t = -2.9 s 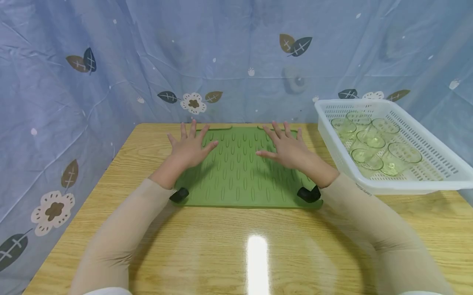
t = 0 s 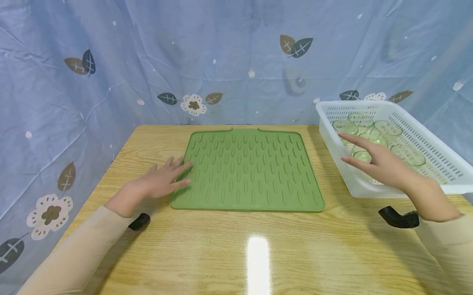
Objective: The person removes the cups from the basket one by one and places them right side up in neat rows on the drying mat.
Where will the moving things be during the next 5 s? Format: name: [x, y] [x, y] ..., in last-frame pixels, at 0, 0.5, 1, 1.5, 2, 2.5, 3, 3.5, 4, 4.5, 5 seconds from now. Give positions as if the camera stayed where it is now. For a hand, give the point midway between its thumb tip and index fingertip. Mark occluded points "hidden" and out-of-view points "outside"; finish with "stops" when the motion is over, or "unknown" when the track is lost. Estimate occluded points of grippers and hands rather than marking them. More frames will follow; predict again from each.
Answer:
clear green glass cup: [366, 166] [366, 166] [366, 166] [366, 166] [366, 166] [367, 165] [368, 163] [370, 160] [373, 158] [378, 152] [379, 147]
left hand: [192, 171] [191, 175] [190, 181] [189, 181] unknown
right hand: [344, 146] [362, 148] [367, 154] [367, 157] [362, 163] [364, 164] [366, 162] [373, 159] [372, 154] [377, 146] [380, 140]

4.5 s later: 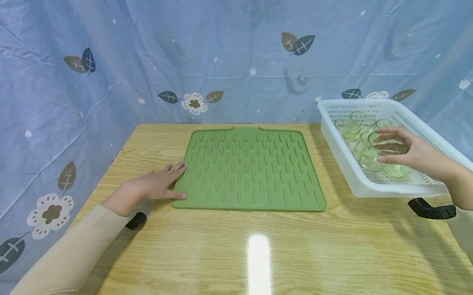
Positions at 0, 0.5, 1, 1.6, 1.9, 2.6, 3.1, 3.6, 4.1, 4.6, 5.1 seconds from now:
clear green glass cup: [381, 152] [382, 147] [379, 143] [365, 141] [353, 141] [326, 138] [307, 137] [291, 135] [278, 136] [264, 137] [253, 140]
right hand: [380, 145] [383, 139] [379, 136] [363, 134] [353, 136] [326, 132] [305, 131] [288, 127] [275, 128] [260, 129] [249, 131]

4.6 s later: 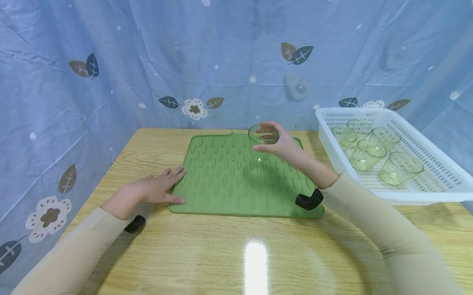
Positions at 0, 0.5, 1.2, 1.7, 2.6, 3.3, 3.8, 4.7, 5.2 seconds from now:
clear green glass cup: [262, 143] [252, 145] [236, 146] [226, 145] [218, 148] stops
right hand: [259, 135] [248, 136] [232, 137] [222, 137] [214, 139] [212, 140] [212, 139] [226, 142] [233, 140]

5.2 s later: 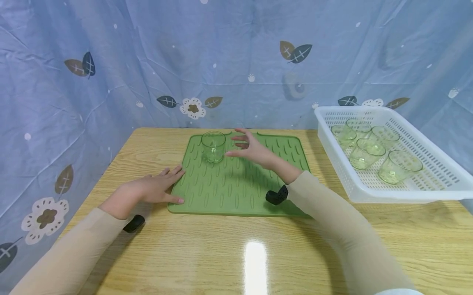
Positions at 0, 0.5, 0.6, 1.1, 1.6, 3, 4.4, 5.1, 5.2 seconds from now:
right hand: [232, 139] [246, 139] [250, 139] [262, 149] [274, 166] [348, 159] [394, 148] [406, 149] [407, 149]

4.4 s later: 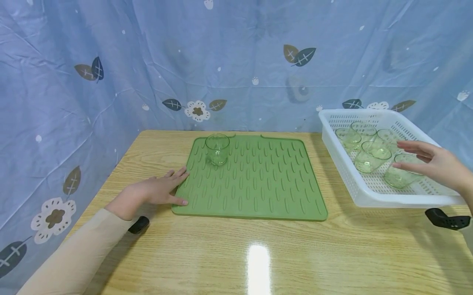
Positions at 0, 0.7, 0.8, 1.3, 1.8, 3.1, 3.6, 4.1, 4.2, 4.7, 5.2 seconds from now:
clear green glass cup: [406, 170] [406, 170] [406, 170] [406, 170] [406, 171] [412, 165] [419, 161] [421, 159] [420, 158] [412, 151] [397, 142]
right hand: [399, 151] [412, 152] [413, 152] [410, 160] [410, 167] [413, 161] [417, 157] [416, 153] [416, 151] [406, 144] [393, 135]

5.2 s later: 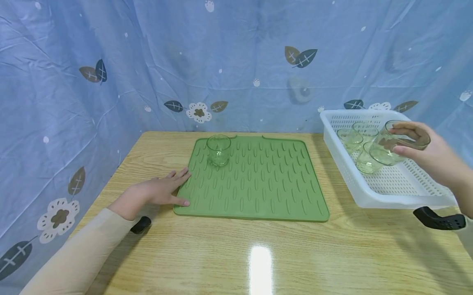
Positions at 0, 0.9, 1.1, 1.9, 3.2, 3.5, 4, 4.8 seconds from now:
clear green glass cup: [398, 143] [352, 137] [341, 138] [304, 144] [266, 144] [263, 145] [261, 148] [257, 151]
right hand: [394, 136] [349, 131] [337, 133] [300, 138] [263, 137] [260, 138] [258, 140] [255, 144]

